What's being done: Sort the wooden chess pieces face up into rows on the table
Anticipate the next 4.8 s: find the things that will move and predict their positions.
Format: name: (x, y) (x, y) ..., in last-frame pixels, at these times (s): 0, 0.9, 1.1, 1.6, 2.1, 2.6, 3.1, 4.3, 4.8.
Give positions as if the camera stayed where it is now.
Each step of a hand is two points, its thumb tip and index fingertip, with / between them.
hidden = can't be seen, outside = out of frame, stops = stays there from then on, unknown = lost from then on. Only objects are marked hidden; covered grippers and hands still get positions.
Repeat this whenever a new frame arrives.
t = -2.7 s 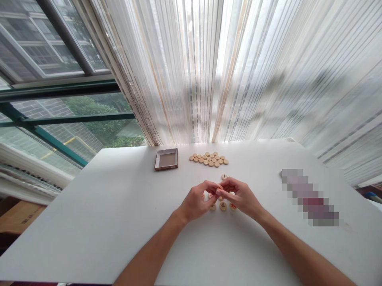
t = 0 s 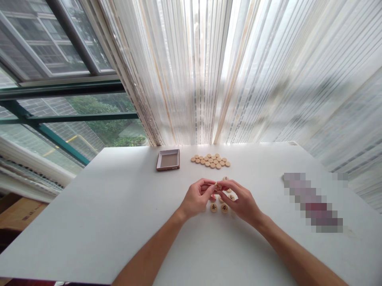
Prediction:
left hand: (216, 187)/(217, 184) (222, 196)/(222, 188) (221, 194)/(221, 186) (218, 190)/(218, 185) (220, 192)/(222, 191) (217, 190)/(223, 182) (221, 193)/(224, 188) (221, 192)/(218, 184) (221, 196)/(221, 187)

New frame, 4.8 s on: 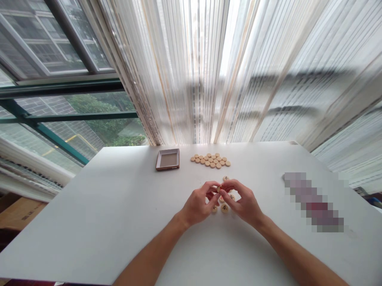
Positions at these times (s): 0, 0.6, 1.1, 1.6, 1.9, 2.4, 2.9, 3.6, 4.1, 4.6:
round wooden chess piece with red character: (219, 190) (220, 190) (220, 189) (219, 190) (219, 189) (216, 187) (214, 176) (219, 179) stops
left hand: (221, 195)/(221, 187) (222, 197)/(223, 188) (221, 194)/(222, 185) (222, 196)/(222, 188) (222, 194)/(221, 188) (218, 188)/(215, 185) (217, 177)/(214, 176) (222, 177)/(218, 176) (220, 173)/(218, 175) (209, 166)/(212, 160)
right hand: (222, 191)/(222, 188) (225, 188)/(224, 188) (225, 191)/(223, 186) (223, 190)/(223, 189) (224, 190)/(222, 188) (235, 178)/(233, 176) (233, 174)/(232, 172) (229, 176)/(228, 175) (229, 176)/(228, 176) (233, 173)/(230, 176)

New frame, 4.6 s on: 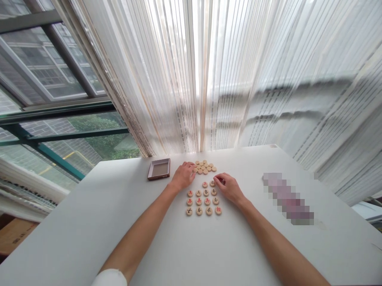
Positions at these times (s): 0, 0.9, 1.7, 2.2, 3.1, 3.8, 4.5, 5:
round wooden chess piece with red character: (200, 172) (192, 174) (198, 192) stops
left hand: (195, 173)/(198, 167) (195, 179)/(195, 177) (196, 190)/(201, 190) (196, 194)/(200, 189) (200, 202)/(200, 193) (200, 201)/(198, 192) (198, 199)/(199, 192) (198, 196)/(196, 194)
right hand: (216, 178)/(214, 181) (217, 176)/(215, 178) (202, 197)/(197, 191) (200, 198)/(196, 190) (200, 197)/(198, 193) (201, 196)/(199, 193) (200, 196)/(198, 192) (199, 202)/(196, 196)

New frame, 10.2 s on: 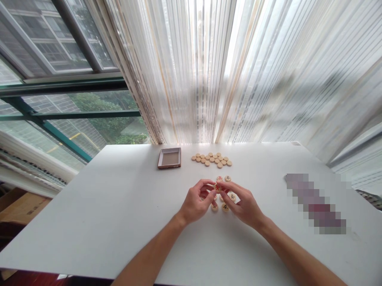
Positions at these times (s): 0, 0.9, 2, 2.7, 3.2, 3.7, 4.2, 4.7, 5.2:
round wooden chess piece with red character: (218, 187) (220, 193) (214, 188) (212, 177) stops
round wooden chess piece with red character: (207, 164) (207, 164) (207, 164) (207, 164) (207, 164) (207, 164) (207, 164) (210, 172) (220, 185)
left hand: (218, 192)/(216, 185) (220, 201)/(221, 192) (216, 194)/(214, 185) (215, 180)/(212, 175) (216, 178)/(213, 171) (210, 169)/(209, 164) (207, 172)/(210, 171) (206, 170)/(212, 173) (221, 186)/(221, 184)
right hand: (223, 193)/(217, 184) (220, 194)/(222, 193) (225, 192)/(221, 187) (241, 170)/(238, 170) (241, 170)/(237, 169) (241, 170)/(237, 170) (241, 170)/(237, 170) (236, 179)/(232, 175) (223, 190)/(219, 182)

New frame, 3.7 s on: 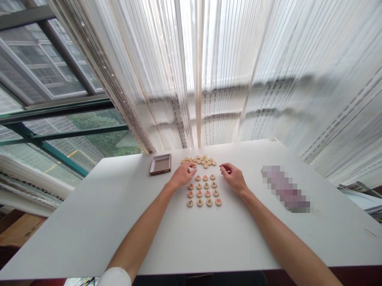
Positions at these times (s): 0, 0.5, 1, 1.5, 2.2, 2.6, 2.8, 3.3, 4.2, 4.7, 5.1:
round wooden chess piece with red character: (194, 165) (193, 166) (194, 172) (200, 182) stops
left hand: (196, 170)/(196, 166) (194, 173)/(197, 172) (189, 171)/(197, 173) (201, 183)/(204, 182) (199, 187)/(200, 182) (200, 188)/(200, 182) (200, 189)/(200, 183) (203, 195)/(203, 187) (203, 194)/(202, 186) (202, 191)/(202, 183) (201, 191)/(202, 183)
right hand: (222, 168)/(220, 168) (222, 167)/(220, 168) (214, 175)/(212, 172) (203, 186)/(200, 179) (204, 189)/(197, 179) (203, 189)/(197, 179) (203, 189)/(200, 183) (201, 189)/(204, 188) (205, 189)/(202, 187) (204, 189)/(201, 185) (203, 189)/(201, 184)

